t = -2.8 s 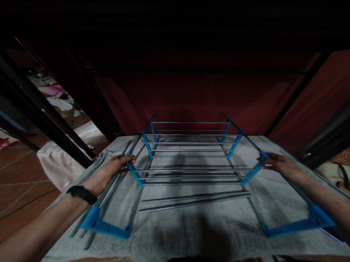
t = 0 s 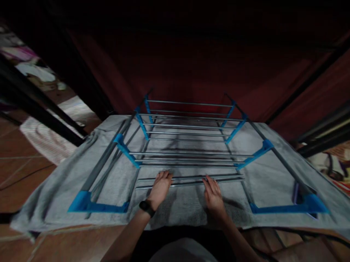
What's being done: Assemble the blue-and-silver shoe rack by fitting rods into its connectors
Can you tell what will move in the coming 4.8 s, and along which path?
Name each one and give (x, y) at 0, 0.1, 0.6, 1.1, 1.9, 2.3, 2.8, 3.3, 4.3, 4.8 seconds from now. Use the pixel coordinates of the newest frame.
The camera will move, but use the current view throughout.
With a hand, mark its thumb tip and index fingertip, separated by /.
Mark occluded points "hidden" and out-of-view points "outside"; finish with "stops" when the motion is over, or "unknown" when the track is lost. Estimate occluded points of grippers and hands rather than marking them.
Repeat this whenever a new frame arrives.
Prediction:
silver metal rod: (189, 177) (188, 178) (180, 179) (173, 178) (200, 165) (202, 161) (200, 153) (192, 152) (194, 149) (193, 147)
left hand: (171, 181)/(173, 179) (169, 180)/(172, 180) (165, 185)/(168, 180) (156, 185)/(158, 180) (168, 178)/(168, 170) (174, 170)/(173, 163) (172, 160)/(173, 152) (170, 156)/(172, 150) (114, 132)/(116, 132) (117, 150)/(128, 128)
right hand: (207, 192)/(202, 180) (207, 192)/(201, 180) (213, 190)/(212, 180) (226, 182)/(229, 175) (241, 152)/(239, 152) (245, 150)/(244, 149) (247, 147)/(245, 147) (221, 158)/(216, 155) (204, 153)/(191, 147) (206, 153)/(192, 147)

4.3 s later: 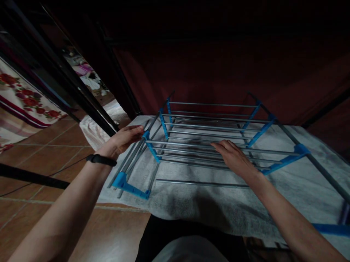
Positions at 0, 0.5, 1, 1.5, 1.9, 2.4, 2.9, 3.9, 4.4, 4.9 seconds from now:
silver metal rod: (213, 146) (213, 145) (214, 146) (213, 144) (212, 144) (212, 144) (213, 145) (212, 144) (210, 140) (217, 143)
left hand: (145, 128)/(145, 128) (146, 143)/(154, 125) (151, 146)/(158, 135) (152, 134)/(155, 134) (152, 135)/(153, 137) (153, 134)/(153, 136) (153, 134)/(153, 136) (152, 133)/(154, 135) (183, 139)/(185, 130) (223, 148)/(226, 145)
right hand: (223, 152)/(210, 145) (225, 153)/(211, 146) (224, 153)/(211, 146) (224, 151)/(212, 144) (224, 150)/(211, 144) (224, 151)/(211, 144) (224, 150)/(211, 145) (213, 147)/(210, 143) (217, 145)/(214, 142) (253, 156)/(246, 143)

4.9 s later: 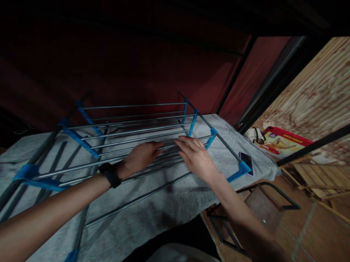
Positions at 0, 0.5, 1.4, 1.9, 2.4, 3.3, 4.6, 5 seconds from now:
silver metal rod: (150, 149) (150, 149) (150, 150) (143, 153) stops
left hand: (161, 151)/(165, 146) (161, 150)/(164, 147) (159, 150)/(162, 147) (144, 148)/(146, 132) (28, 158)/(48, 169) (35, 158)/(49, 166) (81, 209)/(86, 204) unknown
right hand: (183, 151)/(175, 142) (220, 131)/(217, 132) (213, 134)/(213, 134) (213, 135)/(209, 135) stops

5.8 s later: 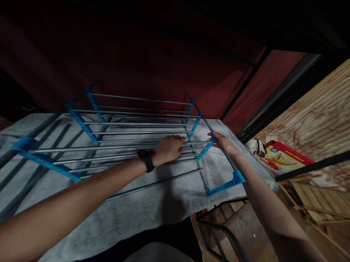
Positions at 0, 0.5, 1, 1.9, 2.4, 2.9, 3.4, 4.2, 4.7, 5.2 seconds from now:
blue-and-silver shoe rack: (150, 146) (152, 144) (153, 145) (144, 147) (144, 147) (143, 146) (145, 147) (150, 144) stops
silver metal rod: (150, 186) (150, 186) (150, 186) (150, 186) (150, 186) (150, 186) (150, 186) (149, 191) (160, 202) (151, 196)
left hand: (183, 149)/(185, 141) (187, 144)/(186, 144) (188, 144)/(187, 144) (176, 148)/(173, 145) (176, 148)/(173, 145) (176, 148)/(173, 144) (148, 189)/(153, 179) (148, 195)/(150, 193) (148, 211)/(149, 206) (152, 198)/(152, 196)
right hand: (212, 132)/(208, 135) (212, 132)/(207, 135) (213, 132)/(207, 135) (213, 135)/(207, 137) (212, 135)/(208, 137) (213, 135)/(208, 137) (223, 147)/(216, 148) (216, 189)/(214, 189) (227, 185)/(225, 180) (210, 199)/(208, 193)

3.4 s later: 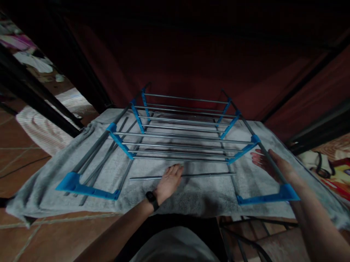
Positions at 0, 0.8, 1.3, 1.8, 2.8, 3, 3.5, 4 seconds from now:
silver metal rod: (183, 175) (182, 180) (193, 191) (184, 184) (180, 177) stops
left hand: (182, 178)/(186, 170) (182, 183)/(183, 182) (184, 195)/(184, 192) (185, 186)/(184, 185) (180, 181)/(183, 176) (156, 196)/(157, 195) (119, 195)/(117, 192) (121, 196)/(121, 194)
right hand: (267, 153)/(257, 153) (252, 198)/(249, 198) (270, 197)/(267, 191) (243, 206)/(242, 199) (241, 202)/(240, 198) (241, 204)/(241, 205) (242, 207)/(243, 213) (240, 204)/(245, 217)

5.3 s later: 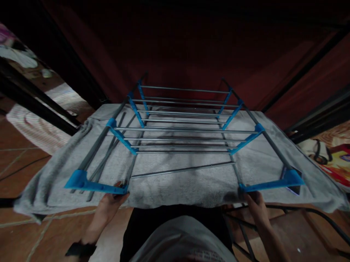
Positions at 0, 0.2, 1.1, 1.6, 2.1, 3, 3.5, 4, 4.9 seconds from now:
silver metal rod: (184, 169) (184, 169) (188, 176) (195, 182) (192, 183) (186, 187) stops
left hand: (128, 193)/(124, 187) (118, 199)/(120, 197) (115, 201)/(123, 196) (115, 201)/(122, 195) (118, 206)/(121, 198) (125, 196)/(124, 189) stops
right hand: (245, 193)/(247, 192) (237, 204)/(237, 203) (201, 179)/(196, 175) (207, 186)/(204, 181) (205, 185)/(202, 182) (201, 189)/(196, 186) stops

